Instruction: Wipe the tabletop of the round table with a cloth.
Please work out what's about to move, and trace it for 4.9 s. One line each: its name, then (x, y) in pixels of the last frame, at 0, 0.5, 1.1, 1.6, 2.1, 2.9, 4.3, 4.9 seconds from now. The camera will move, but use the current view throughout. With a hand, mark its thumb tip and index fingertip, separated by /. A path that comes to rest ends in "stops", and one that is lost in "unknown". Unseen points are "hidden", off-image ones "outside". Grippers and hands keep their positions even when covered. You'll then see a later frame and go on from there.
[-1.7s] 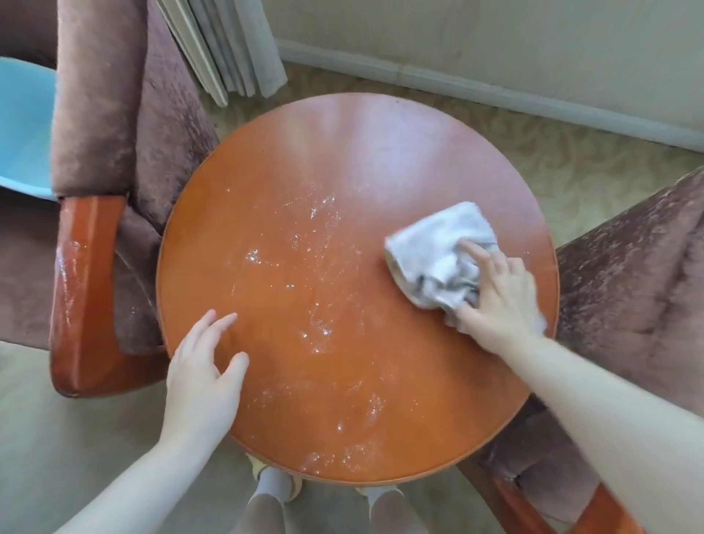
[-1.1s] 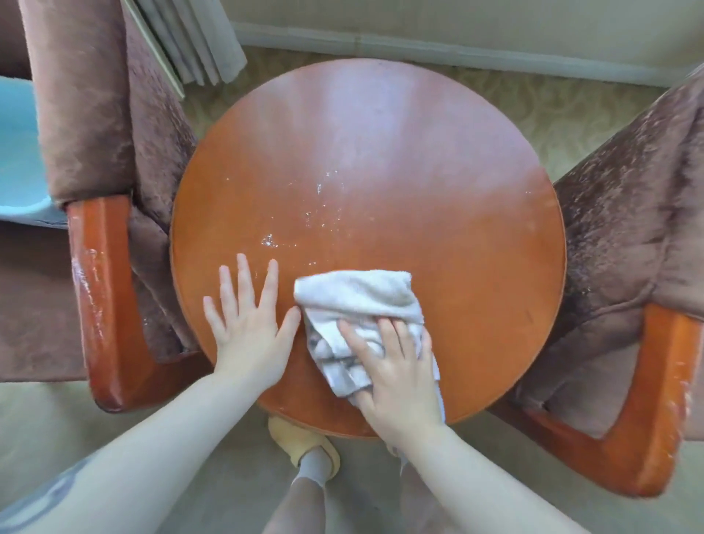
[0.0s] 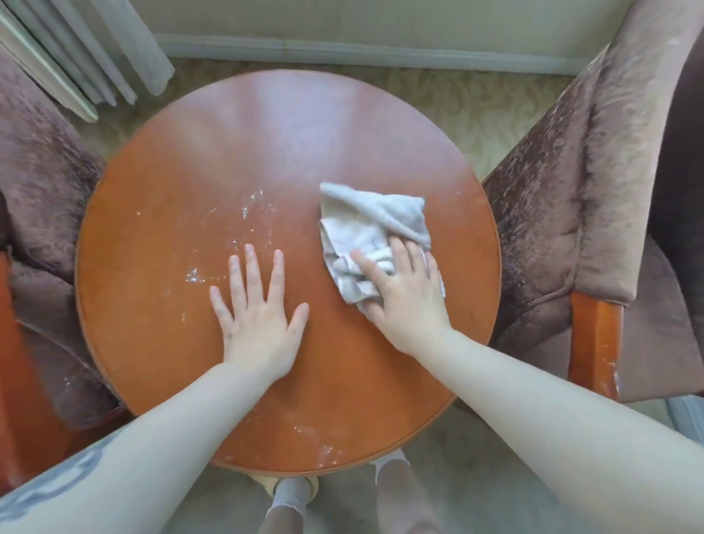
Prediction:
white cleaning cloth: (376, 242) (395, 234) (375, 156) (270, 205) (263, 260) (246, 413) (224, 305) (273, 219)
left hand: (302, 299)/(274, 249) (321, 279)/(280, 232) (210, 305)/(146, 283) (180, 319)/(113, 307) (164, 316)/(124, 301) (175, 353)/(146, 313) (132, 326)/(112, 285) (154, 300)/(95, 268)
right hand: (362, 294)/(361, 251) (418, 284)/(422, 228) (349, 180)/(360, 140) (271, 257)/(248, 216) (284, 303)/(261, 268) (184, 469)/(207, 406) (246, 371)/(227, 311) (244, 249)/(274, 222)

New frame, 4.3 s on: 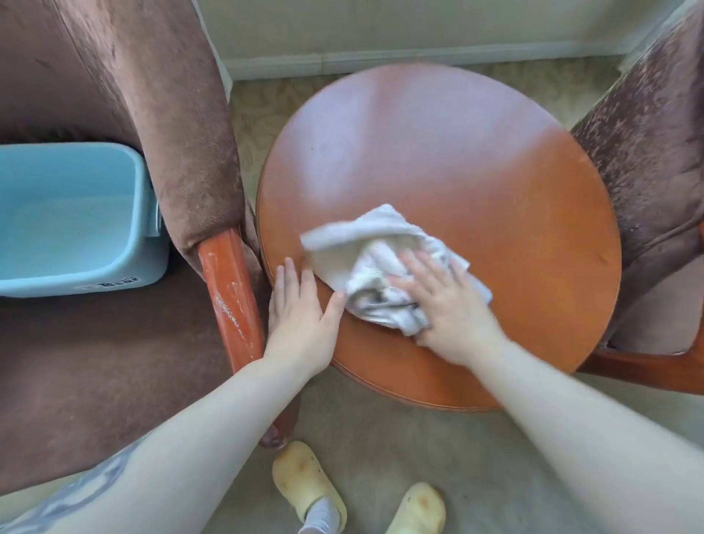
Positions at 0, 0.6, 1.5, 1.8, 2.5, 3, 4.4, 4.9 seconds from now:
white cleaning cloth: (387, 269) (416, 190) (406, 84) (312, 130) (369, 149) (364, 196) (384, 169) (369, 281)
left hand: (335, 286)/(300, 257) (335, 267)/(286, 243) (317, 257)/(281, 244) (317, 257)/(281, 246) (361, 254)/(341, 225) (358, 254)/(338, 236) (307, 248)/(283, 235) (301, 238)/(294, 230)
right hand: (415, 325)/(393, 273) (395, 219)/(412, 194) (392, 119)/(408, 93) (343, 157)/(322, 132) (381, 196)/(372, 174) (380, 235)/(352, 209) (366, 218)/(371, 190) (351, 325)/(356, 289)

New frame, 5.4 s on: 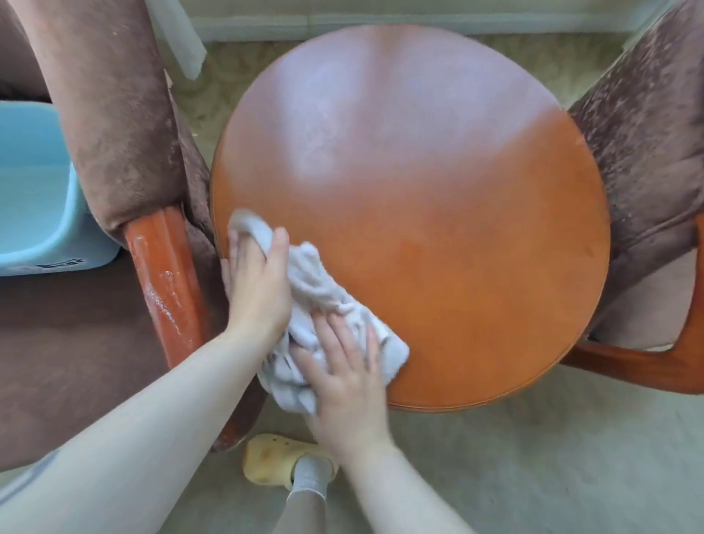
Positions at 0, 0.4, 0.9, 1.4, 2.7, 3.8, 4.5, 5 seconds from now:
white cleaning cloth: (313, 317) (416, 292) (447, 251) (486, 189) (487, 135) (539, 164) (488, 263) (497, 271)
left hand: (279, 239)/(266, 223) (367, 309)/(343, 269) (400, 247)/(390, 211) (395, 206)/(374, 169) (398, 207)/(361, 179) (400, 207)/(380, 179) (402, 209)/(383, 179) (370, 233)/(355, 188)
right hand: (315, 381)/(308, 328) (398, 354)/(401, 310) (474, 303)/(466, 266) (524, 220)/(510, 189) (496, 165)/(490, 138) (487, 183)/(521, 148) (512, 295)/(505, 255) (522, 296)/(505, 266)

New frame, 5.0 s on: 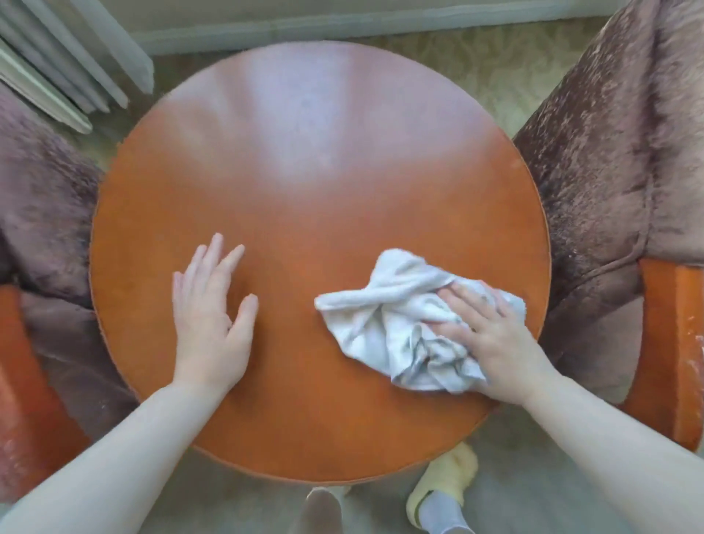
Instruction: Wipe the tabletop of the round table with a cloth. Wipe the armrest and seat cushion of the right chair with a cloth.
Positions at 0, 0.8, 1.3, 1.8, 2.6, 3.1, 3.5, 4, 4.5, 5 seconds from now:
white cleaning cloth: (415, 323) (361, 386) (483, 121) (285, 64) (399, 269) (644, 284) outside outside (703, 373) (692, 368)
left hand: (254, 293)/(238, 242) (234, 350)/(194, 302) (262, 271)/(224, 235) (237, 273)/(179, 246) (226, 293)/(208, 255) (511, 247)/(499, 198) outside outside/(703, 211) outside/(696, 244) outside/(695, 241)
right hand: (442, 351)/(422, 319) (394, 422)/(367, 389) (461, 152)/(497, 129) (262, 105)/(289, 75) (412, 314)/(398, 276) (641, 283)/(630, 261) outside (647, 317)/outside (673, 397)/outside (699, 390)/(693, 379)

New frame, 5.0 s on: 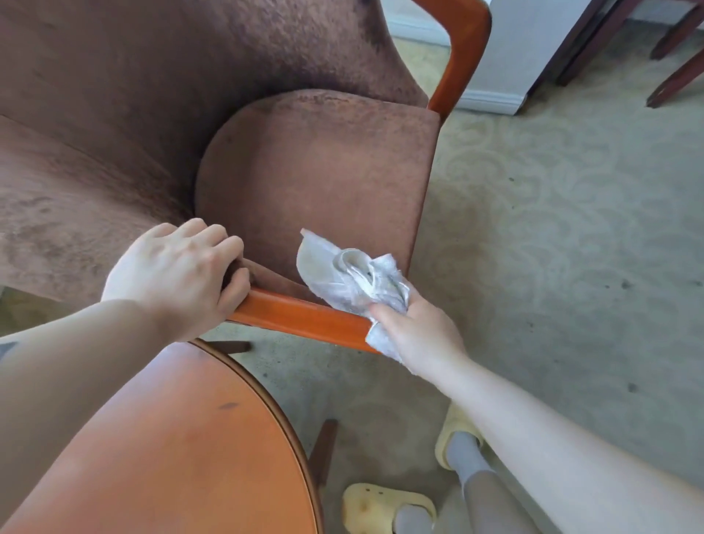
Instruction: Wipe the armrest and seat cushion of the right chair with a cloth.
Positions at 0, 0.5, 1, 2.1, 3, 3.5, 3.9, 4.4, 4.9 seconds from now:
white cleaning cloth: (360, 286) (433, 316) (400, 293) (329, 291) (298, 366) (301, 303) (358, 282) (400, 298) (424, 317)
right hand: (372, 304)/(376, 280) (420, 327)/(412, 334) (407, 315)/(410, 309) (288, 322)/(314, 294) (341, 360)/(337, 359) (320, 311)/(311, 286) (353, 286)/(356, 294) (404, 303)/(404, 314) (407, 337)/(405, 333)

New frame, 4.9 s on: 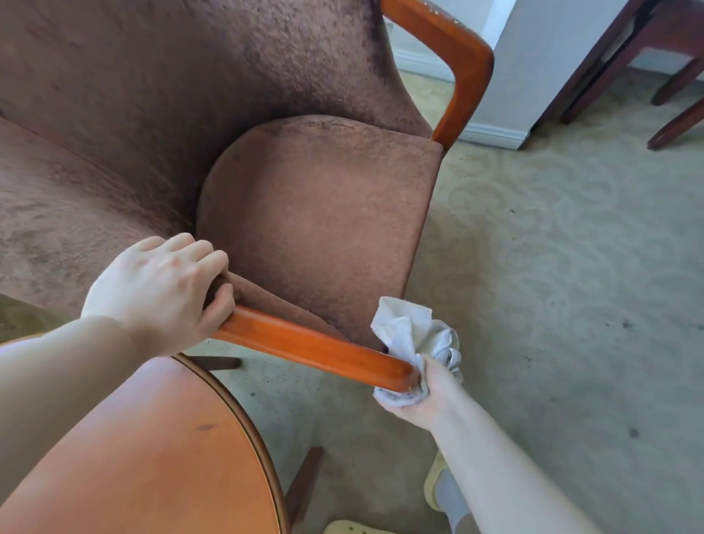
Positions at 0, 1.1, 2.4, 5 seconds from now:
white cleaning cloth: (415, 347) (361, 303) outside hidden
left hand: (229, 277)/(202, 287) (220, 271)/(205, 293) (314, 111)/(326, 85) outside
right hand: (396, 367)/(394, 362) (367, 333)/(373, 334) outside unknown

